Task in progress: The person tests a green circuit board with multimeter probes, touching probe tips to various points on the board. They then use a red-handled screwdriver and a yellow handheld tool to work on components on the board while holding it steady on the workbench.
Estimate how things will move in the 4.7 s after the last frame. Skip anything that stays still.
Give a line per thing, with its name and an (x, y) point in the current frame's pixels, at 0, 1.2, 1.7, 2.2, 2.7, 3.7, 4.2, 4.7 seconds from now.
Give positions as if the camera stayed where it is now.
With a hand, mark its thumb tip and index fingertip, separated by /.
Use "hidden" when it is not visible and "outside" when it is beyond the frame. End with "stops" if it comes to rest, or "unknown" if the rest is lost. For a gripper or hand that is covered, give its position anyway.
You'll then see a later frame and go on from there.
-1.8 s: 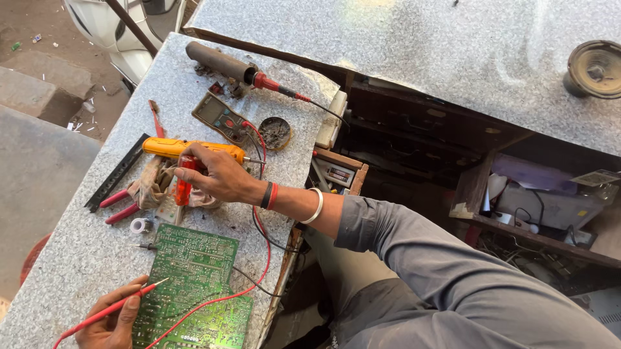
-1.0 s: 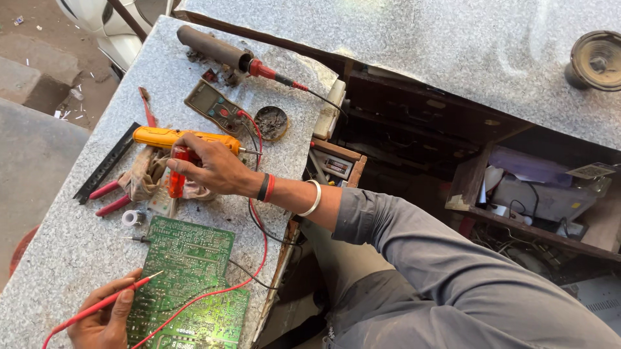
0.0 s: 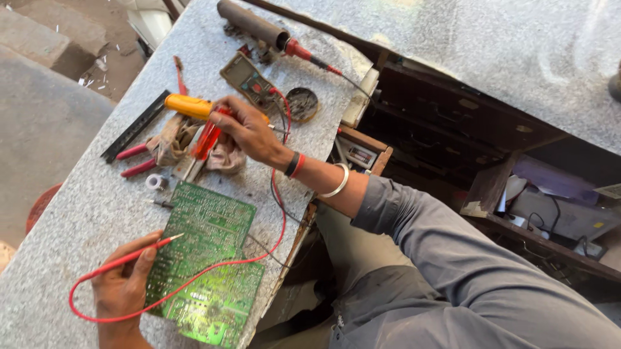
red-handled screwdriver: (201, 150) (201, 144) (199, 160) (198, 166) (199, 178) (244, 106) (199, 177) (189, 182)
red multimeter probe: (134, 255) (134, 256) (135, 254) (136, 255) (142, 250) (118, 254) (130, 249) (128, 251)
left hand: (153, 250)/(152, 238) (155, 250)/(154, 237) (154, 249)/(152, 235) (157, 249)/(154, 236) (161, 245)/(162, 234) (119, 250)/(144, 236) (141, 240)/(150, 233) (142, 241)/(151, 233)
right hand: (217, 115)/(214, 114) (228, 106)/(219, 109) (215, 121)/(211, 124) (215, 125)/(210, 130) (207, 154)/(208, 143) (279, 62)/(270, 87) (215, 170)/(203, 168) (238, 132)/(255, 131)

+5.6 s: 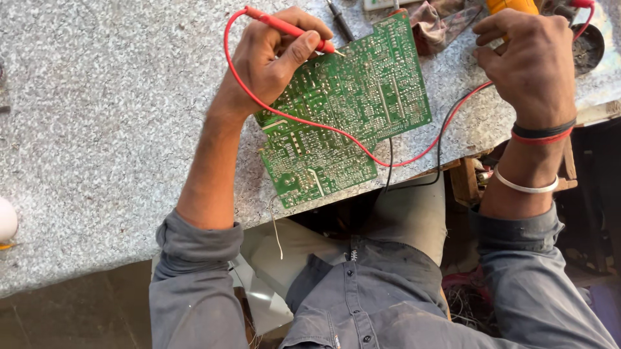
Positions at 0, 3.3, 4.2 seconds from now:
red multimeter probe: (293, 31) hidden (339, 64)
green circuit board: (342, 111) hidden (348, 136)
right hand: (485, 45)/(481, 30) (393, 63)/(424, 52) (381, 59)/(411, 52)

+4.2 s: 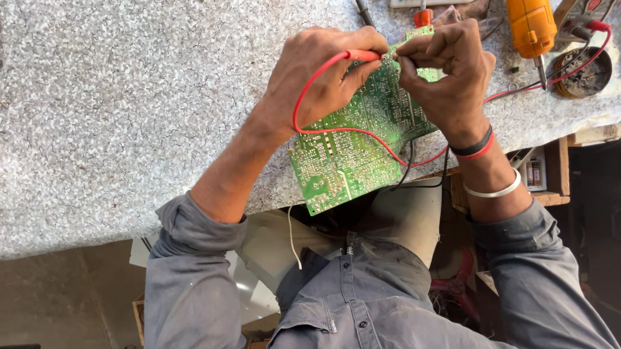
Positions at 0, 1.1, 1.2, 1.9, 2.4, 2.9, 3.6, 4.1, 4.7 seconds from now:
red multimeter probe: (365, 56) (358, 51) (358, 51) (355, 53) (351, 53) (350, 52) (337, 51) (332, 49) (305, 22)
green circuit board: (361, 131) (359, 129) (359, 128) (356, 132) (370, 125) (367, 129) (364, 128) (367, 126) (341, 104)
left hand: (381, 68)/(380, 54) (380, 64)/(378, 48) (380, 65)/(378, 49) (377, 65)/(378, 47) (376, 65)/(380, 51) (374, 63)/(380, 47) (360, 63)/(369, 46) (358, 61)/(367, 50) (333, 36)/(341, 22)
right hand: (402, 57)/(435, 53) (391, 59)/(411, 53) (393, 60)/(411, 52) (388, 65)/(412, 51) (497, 4)/(523, 1) (451, 45)/(460, 34) (448, 47)/(458, 29) (460, 40)/(469, 22) (452, 47)/(460, 38)

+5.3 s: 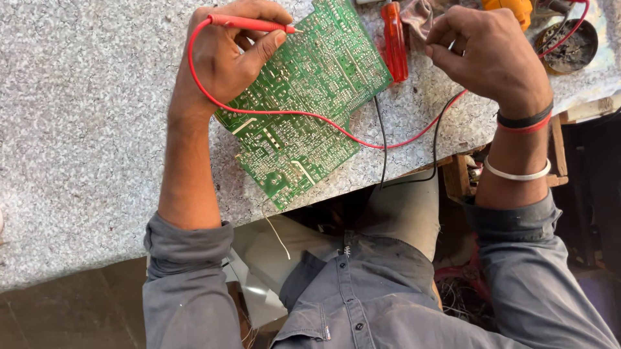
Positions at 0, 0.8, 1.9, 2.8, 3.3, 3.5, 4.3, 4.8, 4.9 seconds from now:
red multimeter probe: (252, 24) (276, 42) (282, 55) (277, 57) (288, 119) (300, 212) stops
green circuit board: (301, 102) (316, 105) (320, 127) (322, 121) (314, 128) (316, 127) (320, 121) stops
black perforated plastic strip: hidden hidden outside (311, 22) outside outside outside outside outside
left hand: (282, 33)/(283, 24) (300, 45)/(304, 34) (319, 61)/(322, 40) (285, 41)/(294, 1) (316, 115)/(328, 14) (330, 119)/outside (337, 93)/(325, 40) stops
right hand: (430, 48)/(435, 41) (424, 45)/(429, 38) outside (351, 24)/outside outside outside outside outside outside

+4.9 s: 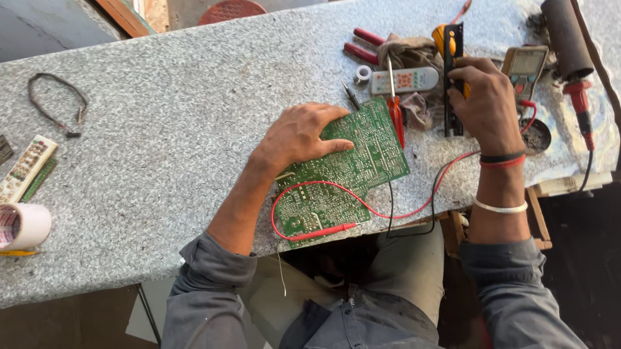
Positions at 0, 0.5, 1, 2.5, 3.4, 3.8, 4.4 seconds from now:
red-handled screwdriver: (394, 105) (394, 105) (426, 96) (403, 139) (407, 128) stops
left hand: (353, 149)/(347, 113) (350, 151)/(343, 115) (349, 150)/(343, 119) (350, 136)/(347, 129) (346, 163)/(341, 135) stops
right hand: (452, 90)/(451, 75) (417, 103)/(406, 94) (408, 103)/(419, 88) (359, 138)/(360, 127) (370, 128)/(359, 126) stops

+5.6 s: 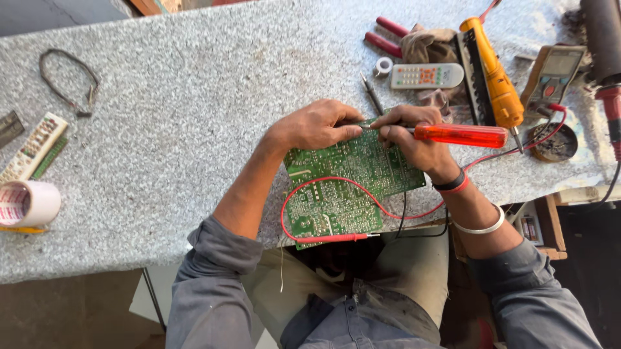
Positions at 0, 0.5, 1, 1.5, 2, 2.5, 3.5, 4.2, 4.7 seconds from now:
left hand: (362, 135)/(364, 124) (358, 124)/(360, 121) (353, 127)/(354, 125) (349, 122)/(354, 121) (356, 129)/(351, 127) (367, 138)/(354, 126) (354, 126)/(348, 127) (353, 126)/(357, 122) (346, 127)/(355, 125)

